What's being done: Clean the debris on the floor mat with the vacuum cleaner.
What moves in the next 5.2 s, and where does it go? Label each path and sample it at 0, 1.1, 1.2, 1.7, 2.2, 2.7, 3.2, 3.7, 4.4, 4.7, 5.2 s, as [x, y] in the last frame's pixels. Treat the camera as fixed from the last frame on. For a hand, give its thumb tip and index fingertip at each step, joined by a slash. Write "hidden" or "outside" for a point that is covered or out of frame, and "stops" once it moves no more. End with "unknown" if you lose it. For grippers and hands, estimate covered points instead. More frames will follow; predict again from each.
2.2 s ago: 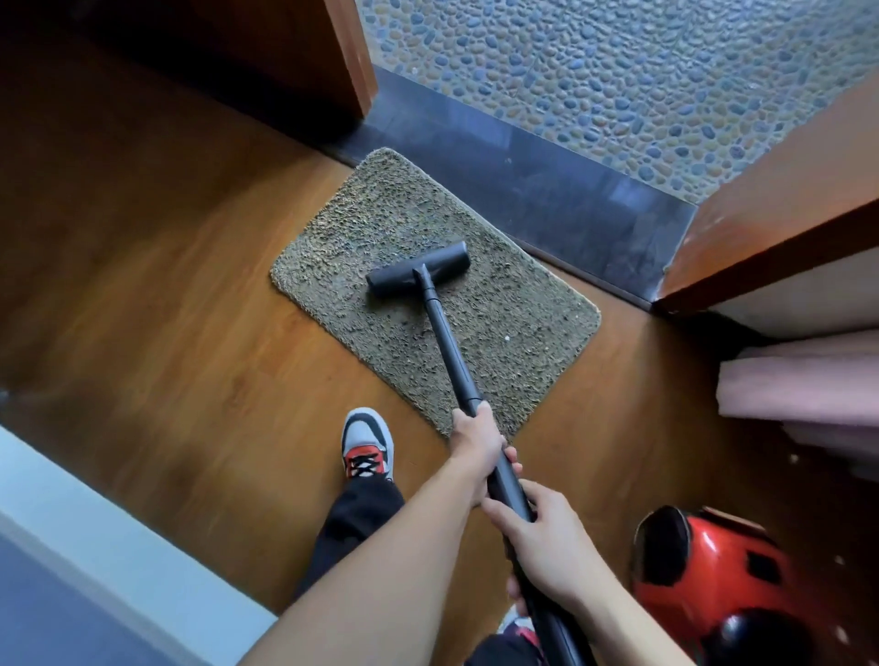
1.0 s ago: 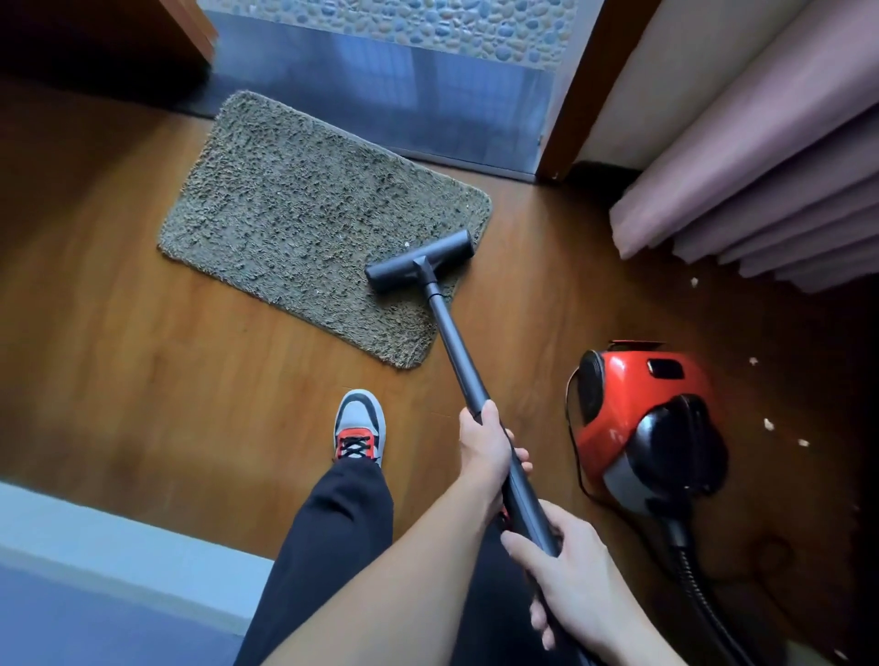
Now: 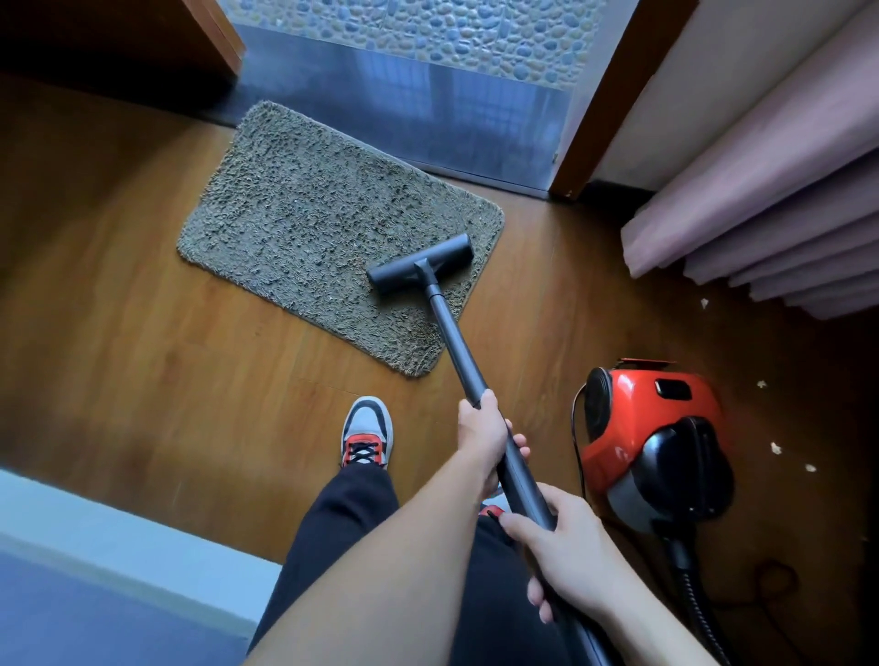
black vacuum wand with floor nozzle: [477, 391] [432, 294] [432, 291] [447, 364] [426, 314] [416, 289] [429, 367] [342, 288] [374, 352] [421, 391] [443, 288]
left hand: [489, 398]/[496, 409] [448, 309]/[455, 319] [448, 304]/[456, 316] [465, 373]/[472, 385] [441, 328]/[449, 340] [435, 305]/[440, 318] [443, 376]/[453, 388] [362, 301]/[371, 315] [395, 363]/[405, 374] [443, 398]/[448, 413] [483, 299]/[471, 312]
right hand: [506, 517]/[507, 512] [449, 386]/[459, 394] [449, 382]/[457, 388] [462, 481]/[469, 484] [430, 412]/[438, 416] [421, 385]/[427, 391] [446, 483]/[446, 472] [349, 384]/[354, 381] [396, 462]/[396, 451] [451, 531]/[451, 508] [464, 370]/[477, 369]

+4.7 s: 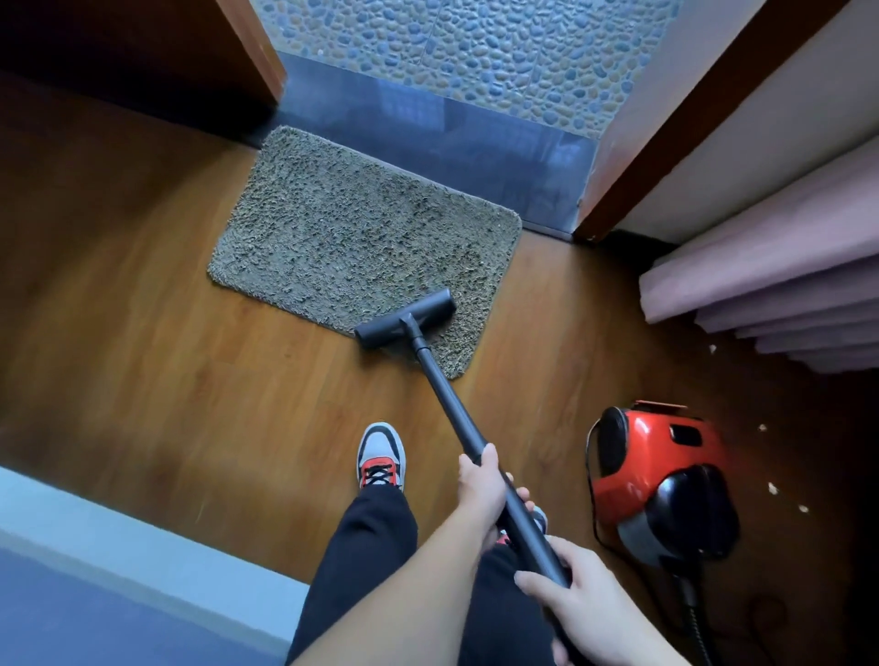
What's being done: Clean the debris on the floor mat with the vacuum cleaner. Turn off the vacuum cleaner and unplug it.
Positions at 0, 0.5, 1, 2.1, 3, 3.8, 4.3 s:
black vacuum wand with floor nozzle: [475, 445] [500, 352] [519, 319] [725, 377] [753, 382] [778, 387] [865, 413]
left hand: [492, 450]/[493, 461] [534, 363]/[521, 372] [518, 374]/[554, 339] [731, 397]/[738, 366] [771, 403]/[792, 375] [799, 412]/[818, 388] [878, 442]/outside
right hand: [515, 585]/[510, 561] [524, 436]/[534, 433] [539, 364]/[554, 369] [700, 485]/[736, 483] [663, 448]/[692, 429] [691, 440]/[725, 431] [802, 515]/[858, 523]

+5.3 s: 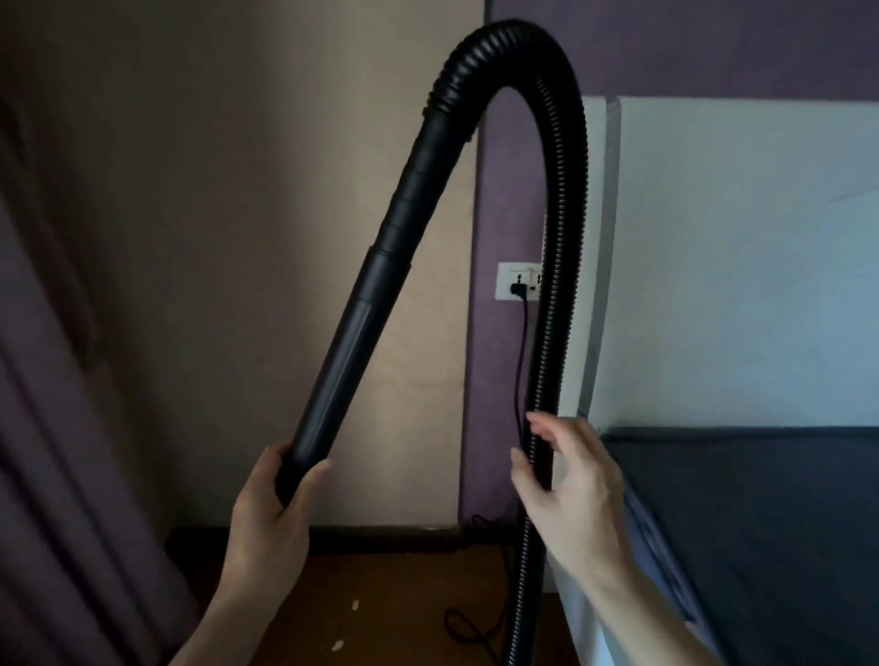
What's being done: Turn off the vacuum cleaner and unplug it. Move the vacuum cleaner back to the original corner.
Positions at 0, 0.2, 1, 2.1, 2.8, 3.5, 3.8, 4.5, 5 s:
black vacuum wand with floor nozzle: [298, 467] [330, 431] [412, 391] [408, 351] [415, 397] [389, 455] [365, 460] [326, 524] [313, 535]
black power plug with cord: [519, 290] [519, 290] [519, 290] [516, 292] [491, 339] [433, 478] [411, 496] outside outside
left hand: [326, 462]/[318, 451] [357, 426]/[351, 421] [426, 391]/[428, 375] [421, 346]/[423, 335] [427, 389]/[429, 382] [405, 457]/[403, 456] [384, 456]/[377, 463] [346, 519]/[342, 513] [335, 527]/[331, 527]
right hand: [515, 455]/[526, 421] [523, 412]/[534, 378] [490, 335]/[533, 303] [515, 297]/[519, 295] [486, 343]/[489, 334] [425, 488]/[424, 475] [400, 508]/[399, 498] outside outside

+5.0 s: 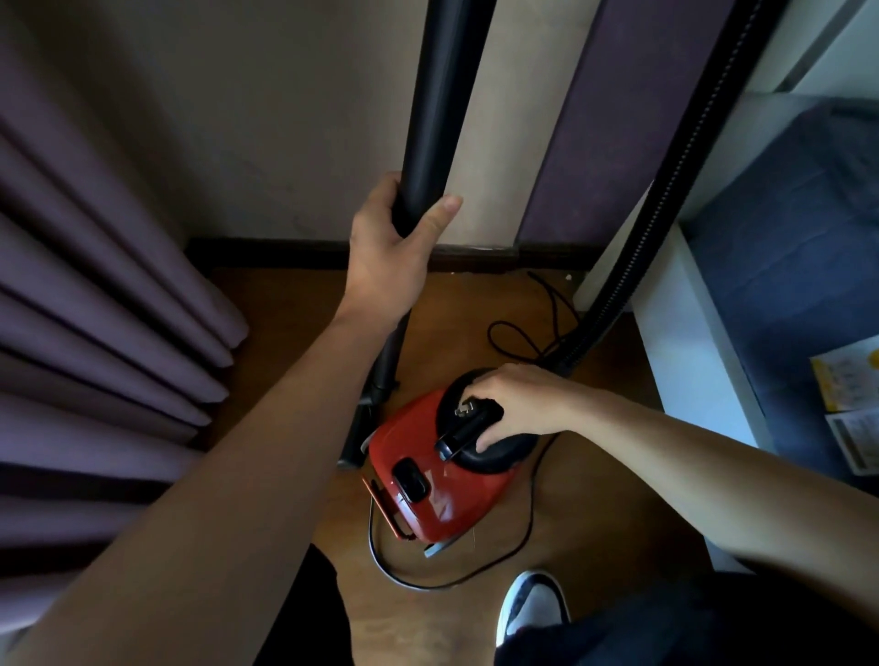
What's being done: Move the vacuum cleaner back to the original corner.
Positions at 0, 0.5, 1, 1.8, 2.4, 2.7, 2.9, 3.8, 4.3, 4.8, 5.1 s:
black vacuum wand with floor nozzle: [415, 209] [397, 212] [324, 191] hidden hidden hidden hidden hidden hidden hidden hidden
red canister vacuum cleaner: [450, 456] [445, 459] [455, 437] outside hidden hidden hidden hidden hidden hidden hidden
black power plug with cord: [470, 409] [461, 424] [456, 382] hidden hidden hidden hidden hidden hidden hidden hidden
left hand: [452, 197]/[437, 201] [433, 196]/[416, 209] [362, 172]/[350, 180] unknown
right hand: [473, 452]/[463, 420] [463, 439]/[476, 433] [448, 432]/[481, 386] unknown

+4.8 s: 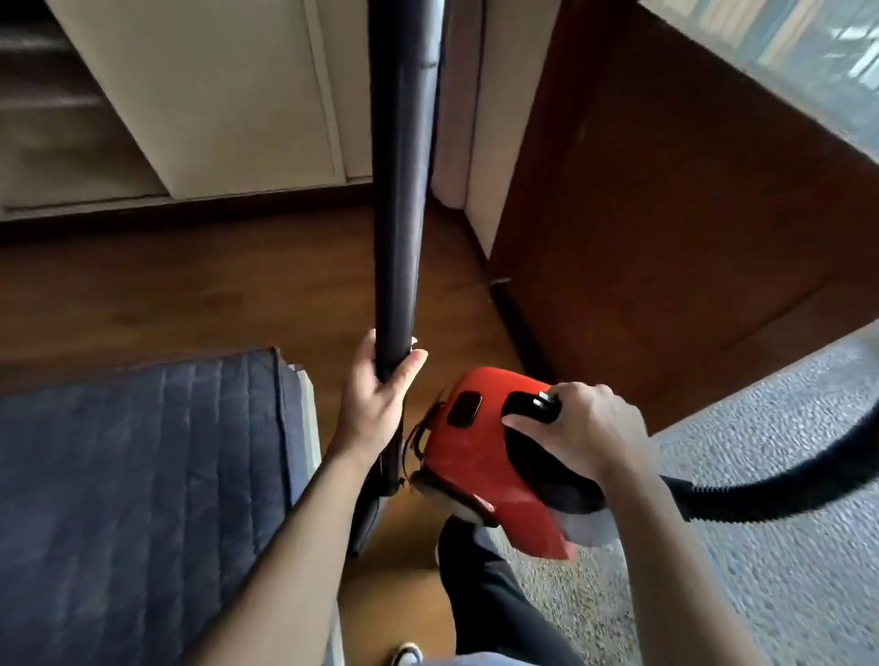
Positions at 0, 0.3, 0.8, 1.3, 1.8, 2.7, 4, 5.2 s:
black vacuum wand with floor nozzle: [393, 357] [402, 246] [385, 153] [304, 86] [221, 49] [54, 26] outside outside
red canister vacuum cleaner: [508, 460] [502, 332] [482, 226] [389, 147] [303, 91] [146, 44] outside outside
black power plug with cord: [545, 404] [520, 295] [491, 193] [398, 119] [309, 65] [132, 23] outside outside
left hand: [419, 353]/[412, 350] [426, 237]/[418, 237] [404, 143]/[397, 147] [319, 79]/[315, 86] [233, 40]/[231, 47] [60, 22]/[58, 17] outside outside
right hand: [499, 419]/[550, 424] [488, 308]/[529, 309] [467, 202]/[499, 203] [375, 128]/[406, 135] [286, 72]/[317, 79] [121, 32]/[148, 38] outside outside

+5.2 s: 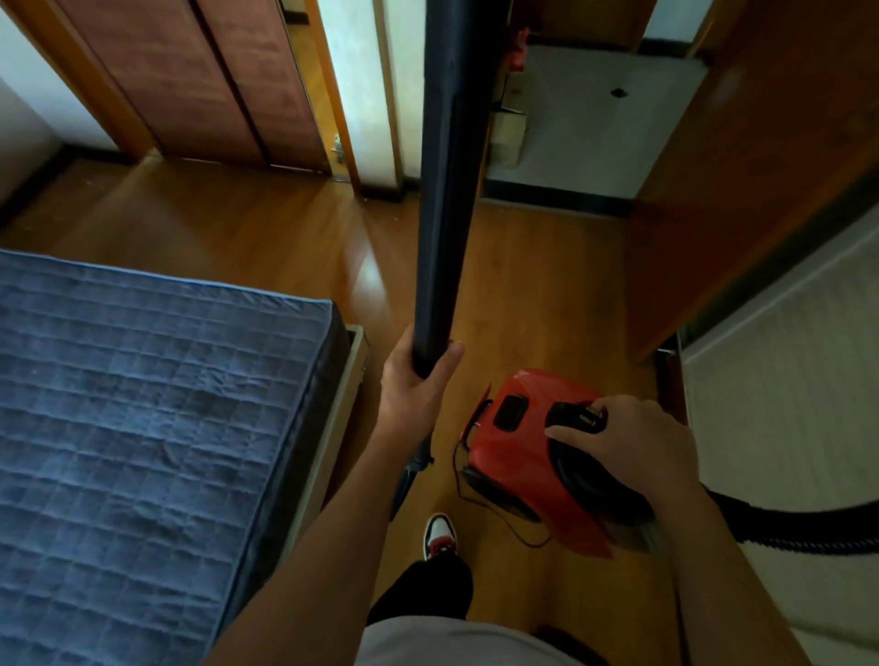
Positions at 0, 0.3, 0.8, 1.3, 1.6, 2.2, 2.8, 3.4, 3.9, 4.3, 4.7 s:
black vacuum wand with floor nozzle: [429, 353] [411, 258] [413, 152] [405, 62] [364, 49] outside outside outside outside outside outside
red canister vacuum cleaner: [554, 459] [513, 334] [498, 217] [483, 132] [445, 112] [320, 43] [235, 20] outside outside outside outside
black power plug with cord: [591, 417] [551, 299] [524, 184] [494, 113] [453, 90] [328, 23] [229, 4] outside outside outside outside
left hand: [458, 346]/[450, 352] [438, 247]/[429, 257] [436, 137]/[426, 154] [422, 46]/[415, 64] [380, 35]/[373, 50] outside outside outside outside outside outside
right hand: [541, 425]/[592, 446] [508, 302]/[556, 328] [492, 189]/[528, 208] [471, 119]/[499, 128] [432, 98]/[460, 103] [307, 30]/[333, 36] [215, 10]/[238, 16] outside outside outside outside

